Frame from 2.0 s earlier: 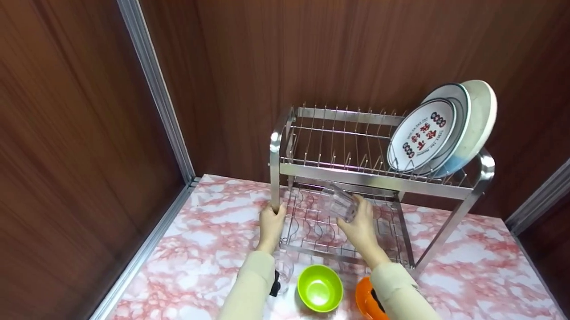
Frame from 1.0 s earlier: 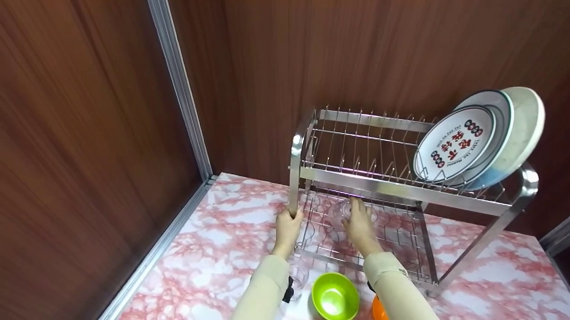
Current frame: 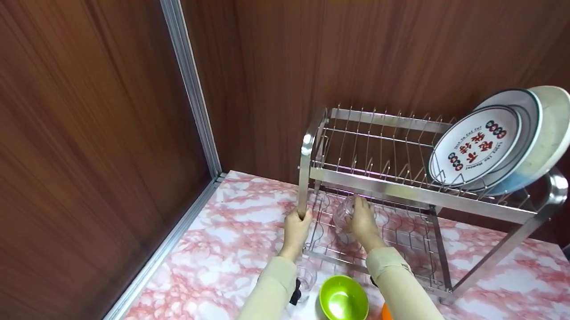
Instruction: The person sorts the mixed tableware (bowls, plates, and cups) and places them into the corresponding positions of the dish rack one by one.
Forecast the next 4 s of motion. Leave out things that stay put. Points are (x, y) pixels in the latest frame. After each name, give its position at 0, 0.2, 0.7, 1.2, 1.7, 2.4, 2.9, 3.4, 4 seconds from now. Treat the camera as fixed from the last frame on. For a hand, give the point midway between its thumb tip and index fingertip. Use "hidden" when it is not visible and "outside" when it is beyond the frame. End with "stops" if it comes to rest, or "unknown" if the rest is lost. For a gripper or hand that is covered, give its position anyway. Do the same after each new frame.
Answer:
left hand: (313, 213) (312, 213) (312, 213) (313, 213) (313, 213) (313, 213) (312, 214) (313, 213) (299, 232)
right hand: (355, 204) (354, 202) (354, 201) (355, 200) (362, 206) (400, 230) (498, 246) (490, 234) (484, 245)

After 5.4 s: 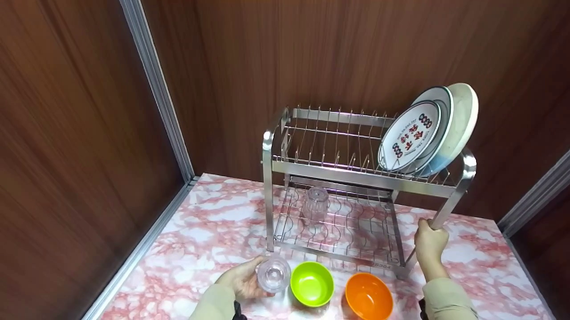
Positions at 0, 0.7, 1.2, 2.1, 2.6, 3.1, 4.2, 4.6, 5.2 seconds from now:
clear plastic cup: (273, 275) (308, 246) (323, 236) (346, 223) (347, 219) (346, 214) (347, 210) stops
left hand: (276, 259) (305, 236) unknown

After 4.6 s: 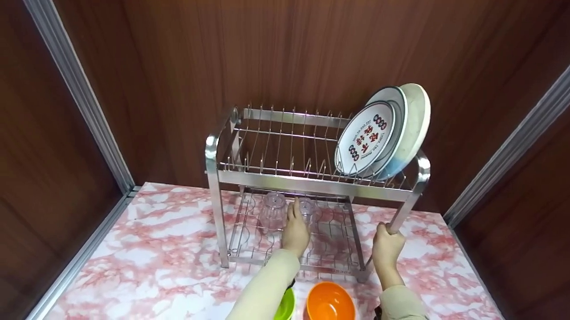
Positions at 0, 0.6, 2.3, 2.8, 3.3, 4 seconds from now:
orange bowl: (330, 303) (330, 303) (330, 303) hidden hidden (272, 243)
left hand: (305, 209) (300, 221) (231, 216) stops

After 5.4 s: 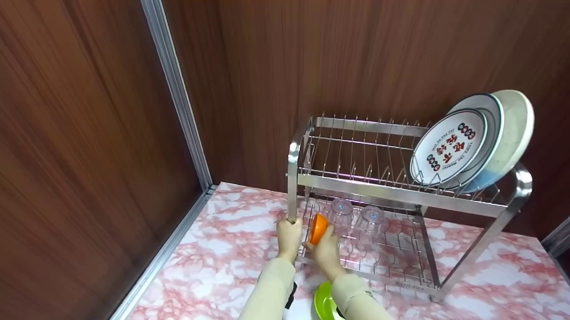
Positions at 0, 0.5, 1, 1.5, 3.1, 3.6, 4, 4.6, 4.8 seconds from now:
green bowl: (327, 302) (327, 302) (327, 302) (327, 302) (366, 277) (350, 243) (344, 237) (339, 232) (338, 231)
right hand: (321, 231) (325, 234) (357, 258) (363, 299) (386, 280) (359, 243) (348, 236) (343, 234) (340, 236)

